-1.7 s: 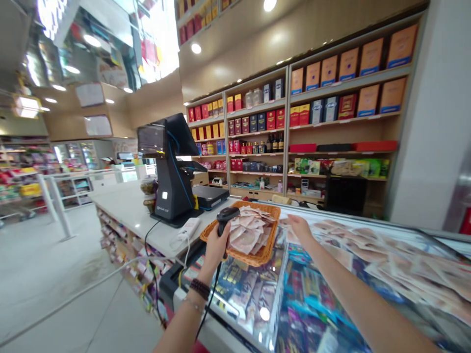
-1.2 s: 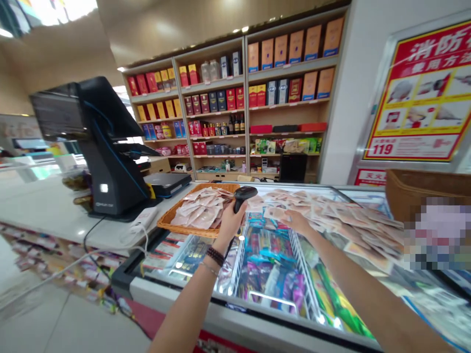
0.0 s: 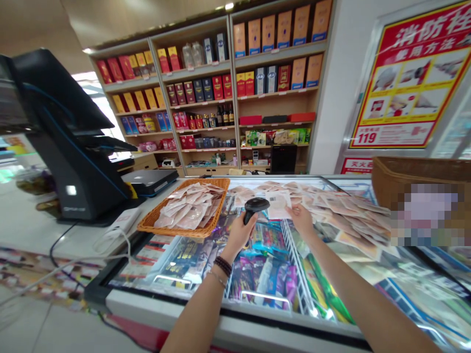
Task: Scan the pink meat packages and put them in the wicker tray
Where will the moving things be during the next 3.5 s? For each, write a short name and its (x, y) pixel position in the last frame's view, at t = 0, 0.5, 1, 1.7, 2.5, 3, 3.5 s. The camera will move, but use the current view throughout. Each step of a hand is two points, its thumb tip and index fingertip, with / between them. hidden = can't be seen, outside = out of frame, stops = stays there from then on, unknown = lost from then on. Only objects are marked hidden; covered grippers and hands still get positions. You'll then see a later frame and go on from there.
black handheld barcode scanner: (255, 206) (252, 203) (197, 189) (180, 197) (238, 204) (240, 204) (246, 206)
pink meat package: (278, 204) (277, 204) (242, 193) (204, 190) hidden hidden hidden
left hand: (258, 213)/(252, 223) (257, 210)/(250, 221) (202, 193)/(201, 206) (185, 201)/(183, 214) (243, 205)/(238, 216) (245, 208)/(240, 217) (251, 212)/(244, 221)
right hand: (282, 204)/(290, 211) (282, 204)/(288, 209) (242, 189)/(247, 189) (226, 189)/(229, 186) (248, 208)/(245, 201) (261, 215)/(258, 213) (266, 207)/(270, 206)

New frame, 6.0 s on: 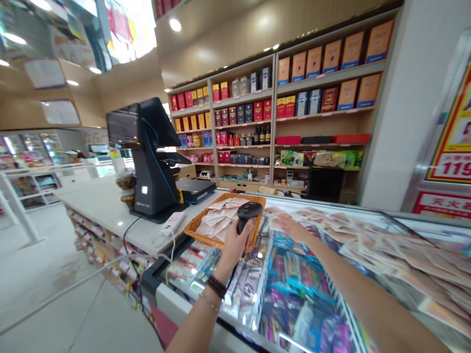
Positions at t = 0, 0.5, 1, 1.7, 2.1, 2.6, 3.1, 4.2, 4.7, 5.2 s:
black handheld barcode scanner: (248, 212) (288, 227) (297, 233) (298, 233) (282, 222) (261, 207) hidden (294, 228) stops
pink meat package: hidden (314, 248) (318, 244) (325, 237) (325, 238) (294, 217) (237, 202) hidden hidden hidden
left hand: (253, 217)/(248, 229) (296, 233)/(286, 244) (305, 241)/(293, 252) (305, 242)/(294, 251) unknown

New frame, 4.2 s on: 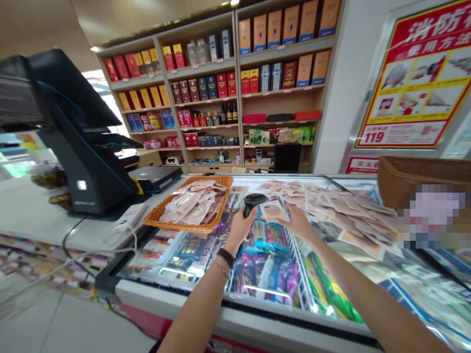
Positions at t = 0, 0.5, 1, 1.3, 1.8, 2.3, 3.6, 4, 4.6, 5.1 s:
black handheld barcode scanner: (254, 201) (252, 201) (253, 200) (248, 197) (194, 181) (168, 191) (255, 198) stops
pink meat package: (274, 211) (275, 205) (277, 204) (277, 202) (223, 178) (201, 187) hidden hidden hidden hidden
pink meat package: hidden hidden hidden hidden hidden hidden hidden hidden (290, 202) (286, 193)
left hand: (258, 206)/(251, 217) (255, 206)/(250, 216) (257, 206)/(252, 215) (252, 203)/(248, 213) (203, 187)/(203, 198) (174, 195)/(174, 209) (259, 203)/(253, 214) unknown
right hand: (277, 217)/(279, 209) (276, 206)/(282, 207) (279, 204)/(284, 204) (280, 204)/(287, 203) (227, 180)/(230, 178) (209, 189)/(207, 189) (288, 204)/(293, 196) (285, 205)/(291, 194) (284, 204)/(301, 196) (288, 194)/(290, 198)

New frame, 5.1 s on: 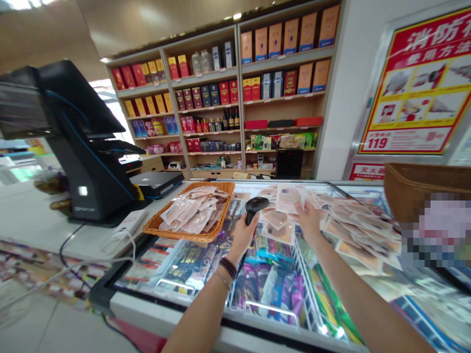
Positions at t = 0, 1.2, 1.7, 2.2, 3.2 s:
black handheld barcode scanner: (256, 205) (247, 198) (196, 191) (214, 195) (259, 212)
pink meat package: (289, 200) hidden (225, 181) hidden hidden
left hand: (260, 213)/(254, 223) (250, 206)/(247, 216) (200, 197)/(198, 210) (219, 201)/(215, 214) (265, 217)/(258, 227)

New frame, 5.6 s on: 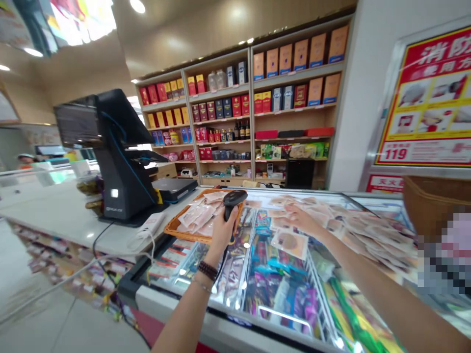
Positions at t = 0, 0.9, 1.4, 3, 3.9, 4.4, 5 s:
pink meat package: (289, 242) (310, 221) (311, 222) hidden hidden hidden hidden
right hand: (279, 220)/(282, 212) (310, 231)/(315, 228) (310, 230)/(315, 229) (267, 195)/(270, 196) (312, 223)/(314, 225) (306, 220)/(308, 222) (306, 220)/(309, 221)

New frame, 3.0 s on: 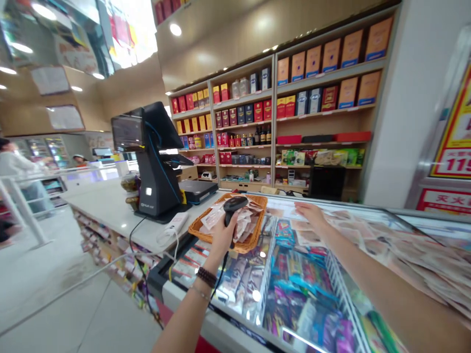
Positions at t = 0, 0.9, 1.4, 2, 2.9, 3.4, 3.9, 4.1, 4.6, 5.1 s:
black handheld barcode scanner: hidden (313, 237) (310, 235) (314, 239) (214, 200) (211, 205) (284, 213) (298, 227) (293, 227) (300, 226)
pink meat package: hidden (339, 230) (336, 230) (337, 230) (249, 194) (236, 202) hidden hidden hidden hidden
pink meat package: hidden hidden hidden hidden hidden hidden (302, 231) (309, 241) (308, 251) (327, 227)
right hand: (292, 203)/(294, 204) (345, 240)/(347, 242) (338, 236)/(340, 238) (338, 236)/(342, 238) (253, 196)/(257, 193) (269, 200)/(273, 199) (311, 241)/(304, 234) (311, 245)/(308, 245) (306, 248)/(316, 251) (324, 231)/(332, 239)

